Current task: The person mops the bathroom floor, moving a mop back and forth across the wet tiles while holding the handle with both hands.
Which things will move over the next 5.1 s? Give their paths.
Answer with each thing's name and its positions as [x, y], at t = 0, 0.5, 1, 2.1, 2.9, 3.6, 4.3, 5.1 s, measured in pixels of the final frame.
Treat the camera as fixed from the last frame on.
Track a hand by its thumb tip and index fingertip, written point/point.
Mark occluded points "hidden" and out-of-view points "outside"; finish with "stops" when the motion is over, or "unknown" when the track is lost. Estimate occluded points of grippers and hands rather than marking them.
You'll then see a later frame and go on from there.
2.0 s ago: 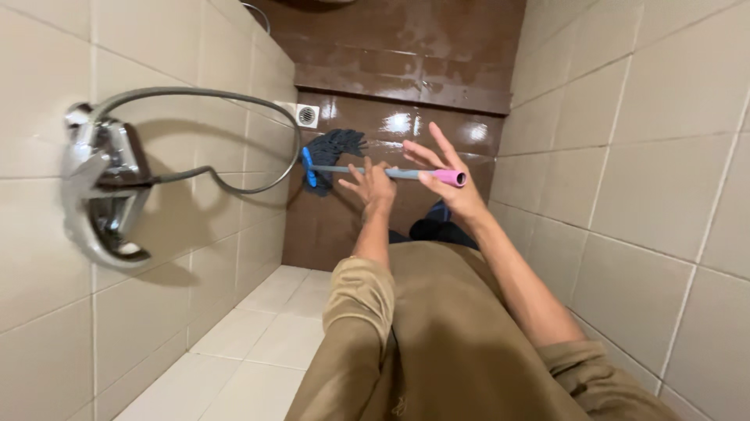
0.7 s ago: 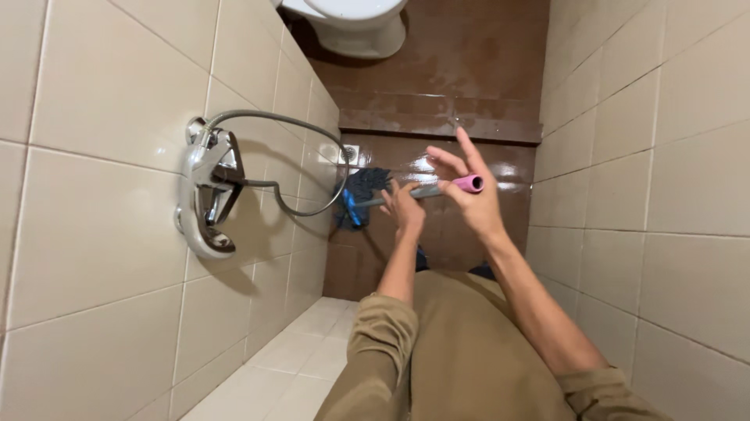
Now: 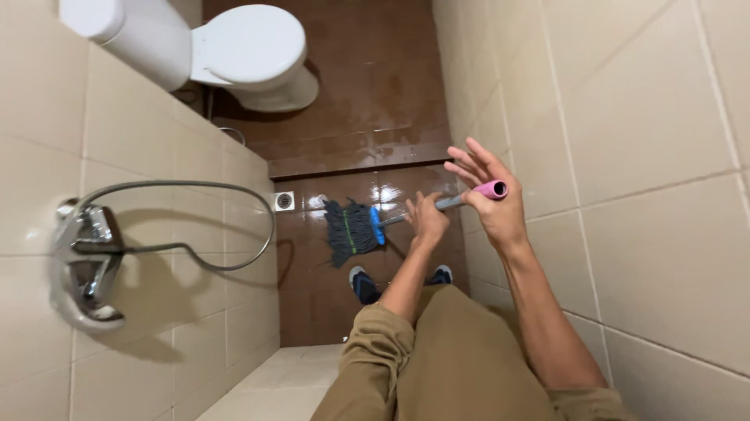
string mop with grey handle and pink tip: [394, 220] [480, 221] [482, 214] [399, 228] [294, 262] [278, 285] [324, 261] [430, 224]
left hand: [441, 214]/[441, 191] [518, 218]/[516, 206] [511, 224]/[501, 206] [439, 223]/[446, 212] [345, 248]/[345, 235] [329, 260]/[324, 251] [376, 234]/[372, 217] [477, 217]/[480, 193]
right hand: [469, 197]/[469, 139] [544, 204]/[549, 159] [544, 207]/[552, 173] [464, 203]/[464, 166] [328, 228]/[319, 192] [305, 251]/[293, 216] [367, 218]/[360, 183] [511, 196]/[523, 144]

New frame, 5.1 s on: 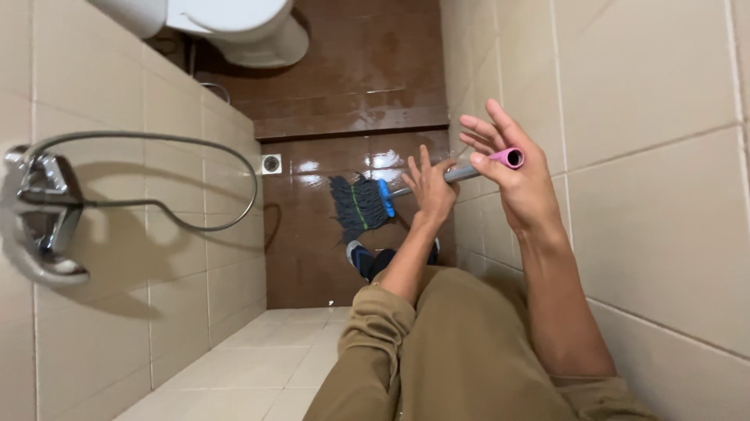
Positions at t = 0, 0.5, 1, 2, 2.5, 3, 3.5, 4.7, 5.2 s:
string mop with grey handle and pink tip: [400, 192] [443, 188] [417, 177] [353, 41] outside outside outside outside outside
left hand: [452, 186]/[456, 162] [488, 187]/[492, 166] [468, 164]/[469, 149] [380, 77]/[373, 74] outside outside outside outside outside
right hand: [475, 158]/[490, 102] [505, 168]/[524, 110] [461, 162]/[478, 120] outside outside outside outside outside outside

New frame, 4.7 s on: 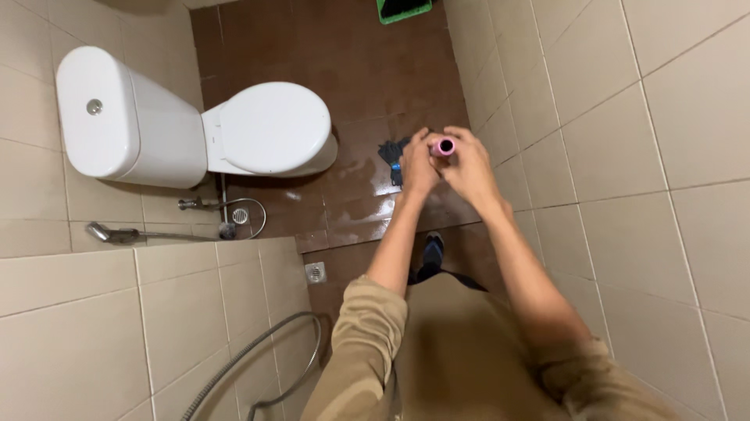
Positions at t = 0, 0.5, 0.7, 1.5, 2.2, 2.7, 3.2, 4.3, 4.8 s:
string mop with grey handle and pink tip: [436, 150] [405, 157] [404, 157] [425, 184] [461, 209] [448, 190] [432, 142] [400, 81] [401, 97]
left hand: [443, 153]/[443, 138] [443, 172]/[437, 158] [438, 175]/[431, 160] [459, 204]/[447, 188] [484, 230]/[482, 211] [479, 218]/[476, 204] [461, 171]/[459, 156] [425, 102]/[424, 98] [430, 117]/[422, 118]
right hand: [431, 159]/[434, 138] [412, 167]/[415, 145] [405, 175]/[415, 150] [446, 231]/[434, 212] [499, 266]/[494, 242] [491, 251]/[488, 231] [464, 188]/[462, 172] [412, 99]/[411, 86] [409, 129]/[412, 112]

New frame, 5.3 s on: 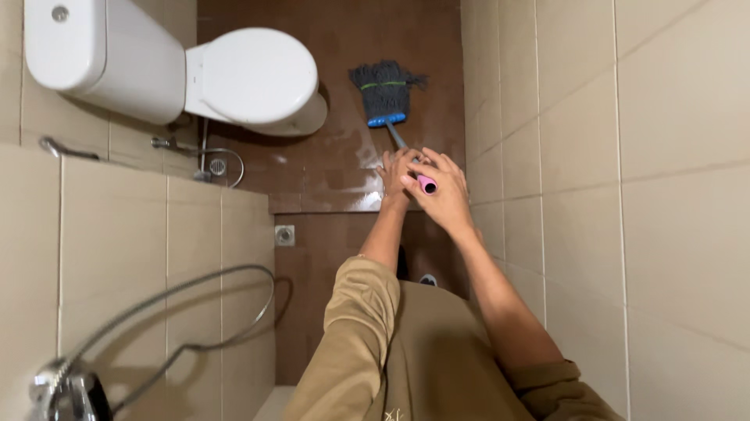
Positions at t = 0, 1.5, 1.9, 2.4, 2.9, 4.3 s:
string mop with grey handle and pink tip: [396, 137] [403, 180] [395, 148] [382, 112] [377, 97] [362, 204]
left hand: [429, 162]/[420, 161] [431, 212]/[432, 203] [415, 187]/[415, 173] [402, 150]/[402, 142] [395, 136]/[395, 128] [397, 226]/[391, 216]
right hand: [403, 181]/[410, 163] [435, 234]/[431, 218] [416, 213]/[413, 198] [394, 165]/[394, 150] [384, 143]/[386, 131] [371, 270]/[376, 253]

